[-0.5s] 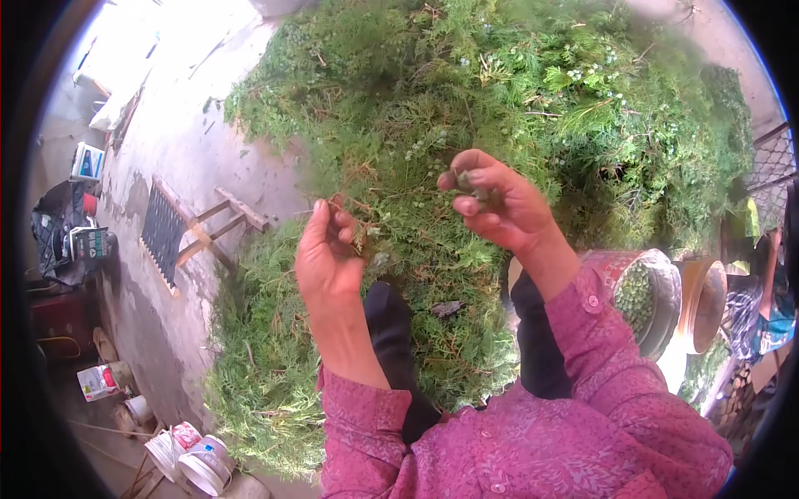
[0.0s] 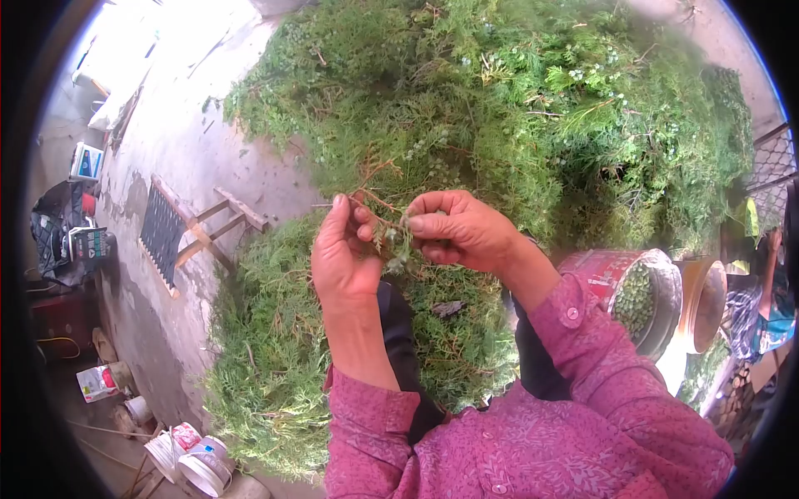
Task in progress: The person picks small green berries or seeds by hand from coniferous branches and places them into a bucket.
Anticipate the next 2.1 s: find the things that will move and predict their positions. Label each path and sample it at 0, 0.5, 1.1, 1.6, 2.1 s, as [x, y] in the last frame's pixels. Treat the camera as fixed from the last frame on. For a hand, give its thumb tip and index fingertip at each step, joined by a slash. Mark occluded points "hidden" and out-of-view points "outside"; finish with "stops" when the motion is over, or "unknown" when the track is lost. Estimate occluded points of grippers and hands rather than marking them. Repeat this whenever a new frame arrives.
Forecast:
small conifer sprig with brown stem: [372, 197] [372, 195] [388, 189] [385, 192] [367, 202]
left hand: [334, 197]/[349, 196] [326, 197]/[339, 199] [350, 194]/[368, 196] [348, 194]/[364, 196] [321, 200]/[335, 200]

